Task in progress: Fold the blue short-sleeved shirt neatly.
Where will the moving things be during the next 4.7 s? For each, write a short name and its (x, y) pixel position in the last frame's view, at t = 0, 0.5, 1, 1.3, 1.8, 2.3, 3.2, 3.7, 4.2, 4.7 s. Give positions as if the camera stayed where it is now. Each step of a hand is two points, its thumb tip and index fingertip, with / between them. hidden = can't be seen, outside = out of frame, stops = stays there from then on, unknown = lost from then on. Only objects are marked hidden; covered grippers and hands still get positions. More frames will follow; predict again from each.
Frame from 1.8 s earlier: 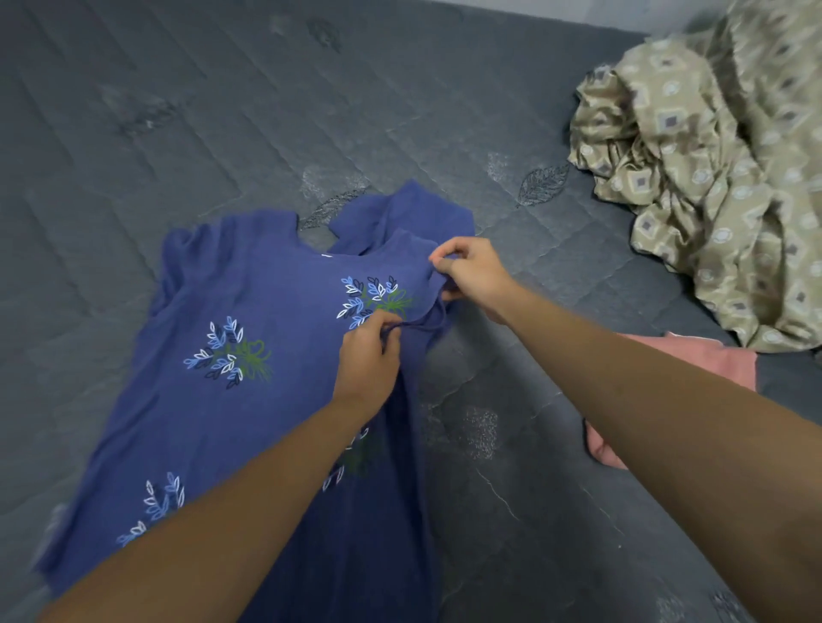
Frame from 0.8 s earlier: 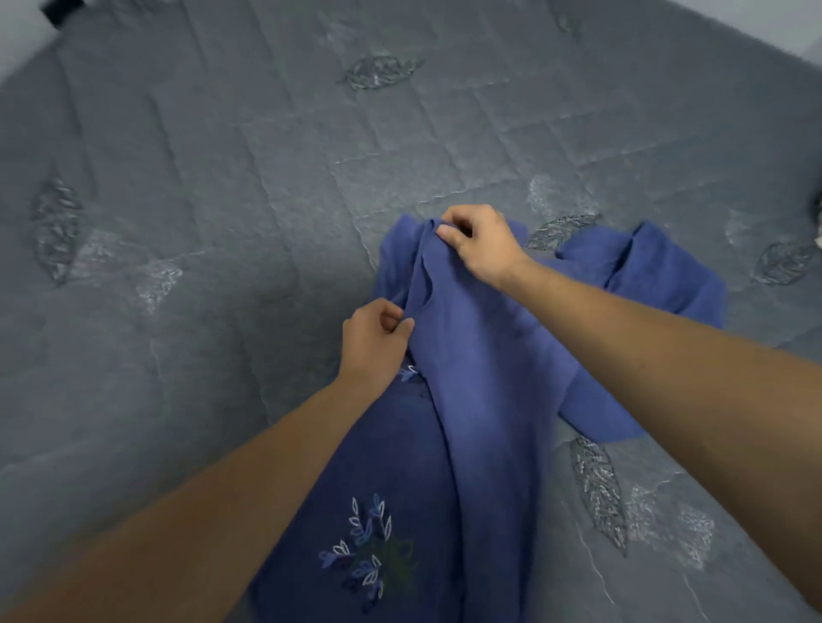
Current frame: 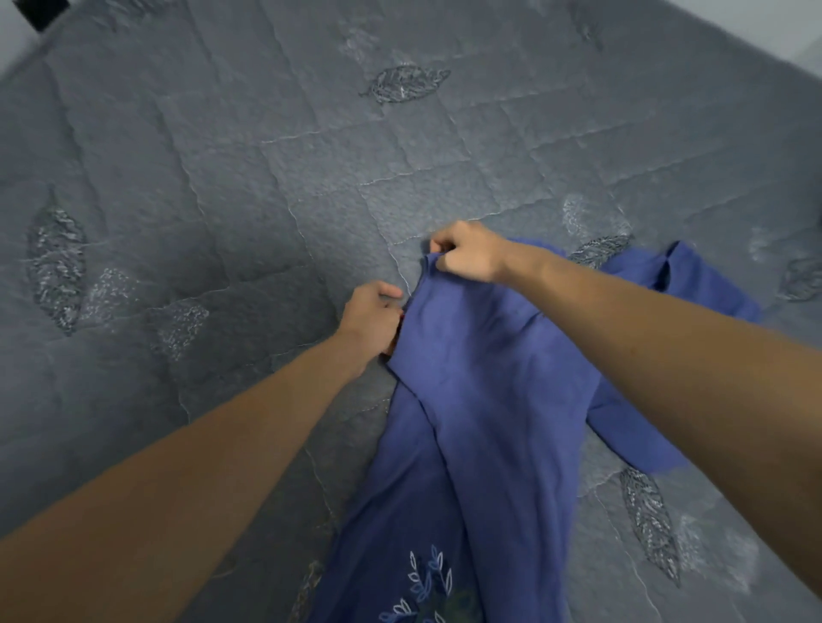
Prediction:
blue short-sleeved shirt with flower print: (469, 450) (473, 454) (469, 449) (466, 448) (472, 448) (472, 449) (462, 445) (470, 466) (466, 519) (461, 544)
left hand: (390, 310)/(401, 299) (448, 276)/(436, 301) (435, 301)/(430, 315) (386, 279)/(387, 297) (404, 279)/(387, 252) (393, 250)/(381, 252) (436, 332)/(435, 286) (400, 525)/(374, 470) outside outside
right hand: (447, 263)/(445, 268) (444, 273)/(451, 276) (443, 246)/(413, 237) (412, 265)/(411, 265) (493, 272)/(496, 250) (555, 261)/(559, 258) (515, 322)/(528, 282) (503, 557)/(483, 502) outside outside

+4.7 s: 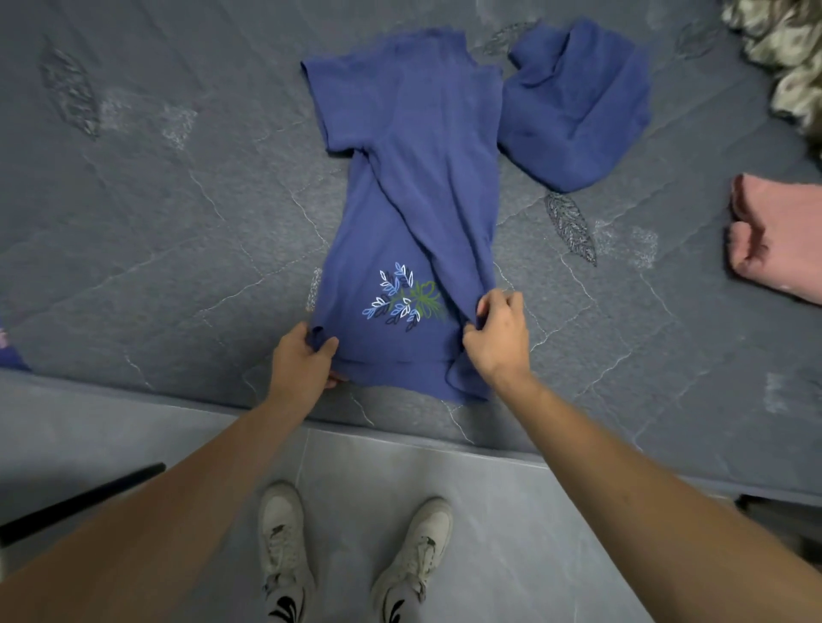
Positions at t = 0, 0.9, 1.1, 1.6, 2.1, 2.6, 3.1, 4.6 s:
blue short-sleeved shirt with flower print: (411, 212) (423, 209) (423, 211) (425, 218) (419, 218) (404, 225) (401, 216) (412, 235)
left hand: (332, 341)/(329, 340) (320, 343)/(324, 339) (306, 354)/(310, 347) (311, 349)/(318, 329) (297, 348)/(302, 342) (373, 328)/(362, 339) (352, 305)/(340, 313) (394, 174)/(378, 191)
right hand: (474, 328)/(478, 319) (534, 357)/(525, 334) (559, 367)/(548, 355) (555, 380)/(550, 363) (478, 358)/(476, 354) (371, 410)/(343, 389) (423, 298)/(435, 310) (436, 302)/(435, 324)

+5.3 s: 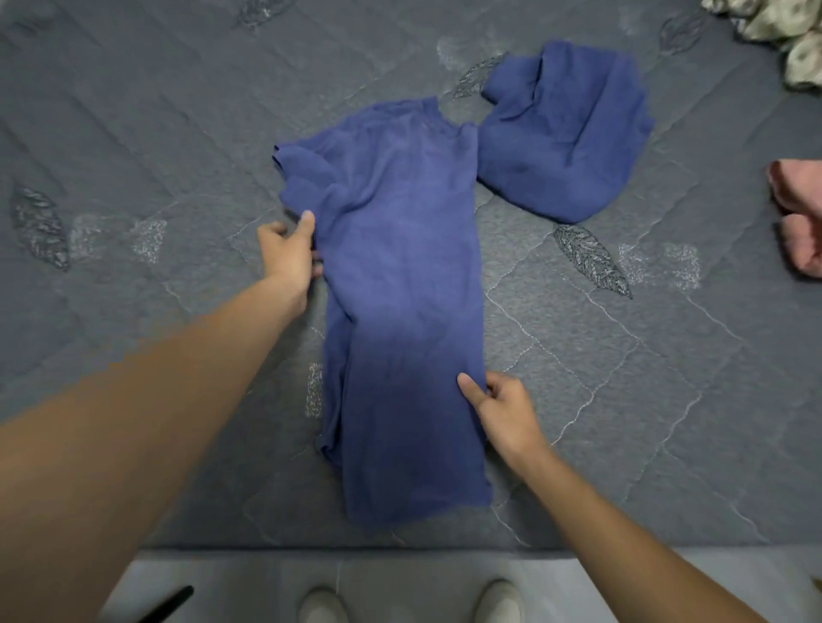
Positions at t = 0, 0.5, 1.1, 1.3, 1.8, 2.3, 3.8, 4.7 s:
blue short-sleeved shirt with flower print: (401, 302) (398, 296) (393, 330) (394, 328) (392, 321) (395, 328) (402, 271) (394, 287)
left hand: (312, 215)/(299, 224) (343, 439)/(328, 419) (358, 486)/(325, 487) (357, 478)/(338, 490) (318, 436)/(314, 467) (333, 469)/(307, 505) (310, 145)/(301, 143) (294, 157)/(283, 166)
right hand: (458, 376)/(457, 397) (441, 447)/(443, 440) (456, 479)/(465, 477) (456, 476)/(458, 474) (455, 483)/(472, 498) (449, 471)/(472, 486) (395, 106)/(395, 109) (338, 235)/(329, 195)

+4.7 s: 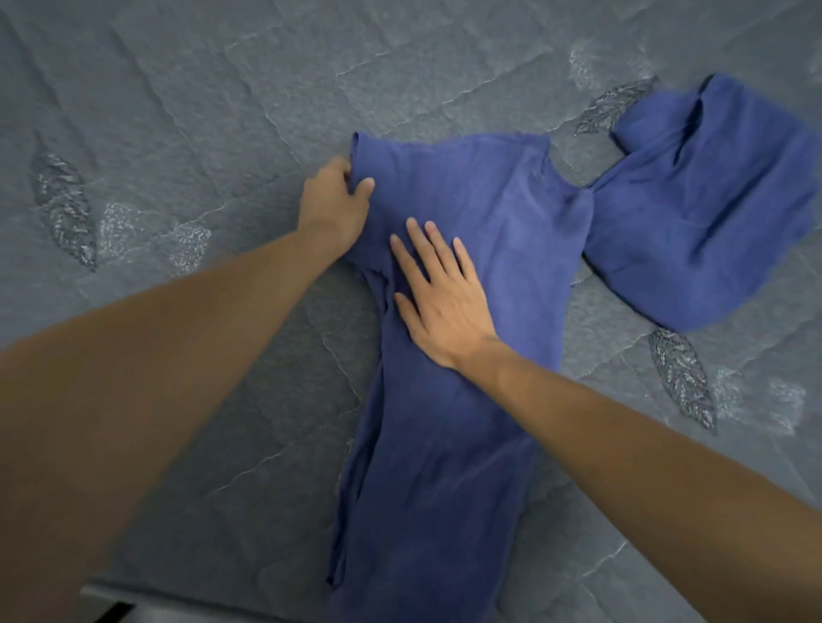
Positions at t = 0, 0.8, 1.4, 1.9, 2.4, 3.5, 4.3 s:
blue short-sleeved shirt with flower print: (456, 366) (459, 397) (464, 432) (472, 437) (492, 363) (471, 314) (470, 474)
left hand: (371, 182)/(357, 189) (408, 515)/(389, 474) (367, 572)/(344, 569) (364, 559)/(369, 560) (412, 403)/(414, 397) (405, 399)/(374, 389) (386, 527)/(358, 522)
right hand: (406, 292)/(405, 241) (492, 448)/(552, 414) (486, 571)/(492, 568) (505, 569)/(511, 562) (548, 437)/(555, 434) (502, 438)/(539, 417) (546, 563)/(574, 546)

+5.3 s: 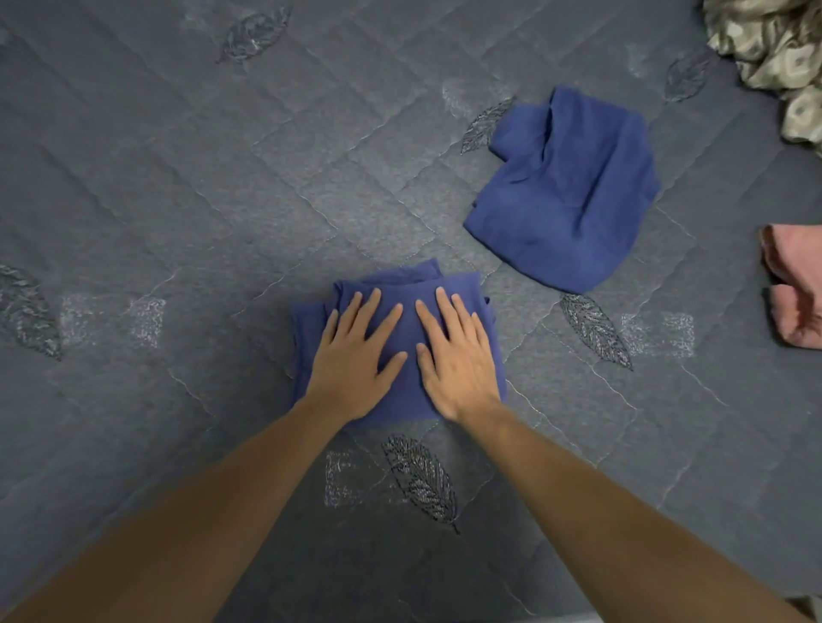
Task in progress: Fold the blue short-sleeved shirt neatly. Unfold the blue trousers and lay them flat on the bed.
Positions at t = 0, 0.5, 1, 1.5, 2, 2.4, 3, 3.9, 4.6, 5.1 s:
blue short-sleeved shirt with flower print: (401, 347) (405, 348) (425, 346) (659, 359) (733, 373) (695, 371) stops
blue trousers: (568, 190) (568, 190) (568, 190) (568, 190) (568, 190) (568, 190) (568, 193) (431, 279) (412, 317) (447, 287)
left hand: (401, 349)/(393, 305) (377, 344)/(293, 322) (378, 315)/(376, 299) (615, 310)/(610, 293) (701, 351)/(685, 307) (672, 313)/(662, 271) (525, 216)/(498, 219) (366, 291)/(346, 284) (341, 279)/(340, 292) (460, 223)/(467, 227)
right hand: (422, 344)/(425, 303) (454, 333)/(502, 323) (469, 321)/(474, 320) (702, 348)/(705, 342) (762, 368)/(782, 331) (726, 342)/(730, 304) (599, 217)/(606, 212) (478, 242)/(505, 225) (496, 291)/(500, 283) (479, 273)/(450, 205)

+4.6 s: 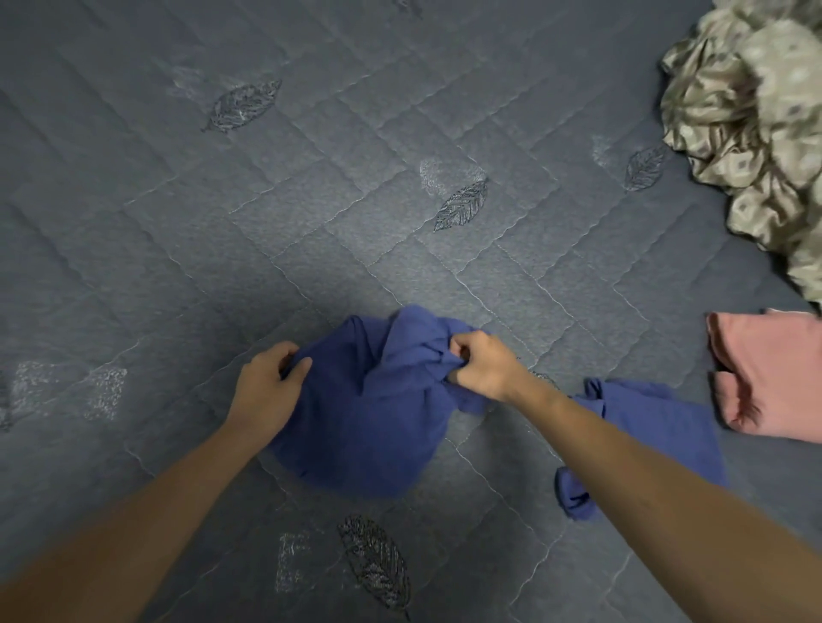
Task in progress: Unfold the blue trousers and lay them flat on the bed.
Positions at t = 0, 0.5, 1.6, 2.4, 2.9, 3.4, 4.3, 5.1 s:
blue trousers: (375, 398) (409, 376) (445, 377) (519, 348) hidden hidden hidden hidden
left hand: (306, 360)/(304, 374) (424, 318)/(429, 325) (462, 356)/(461, 346) (346, 282)/(392, 276) unknown
right hand: (459, 373)/(463, 367) (440, 365)/(416, 299) (458, 367)/(464, 338) (758, 212)/(755, 198) unknown

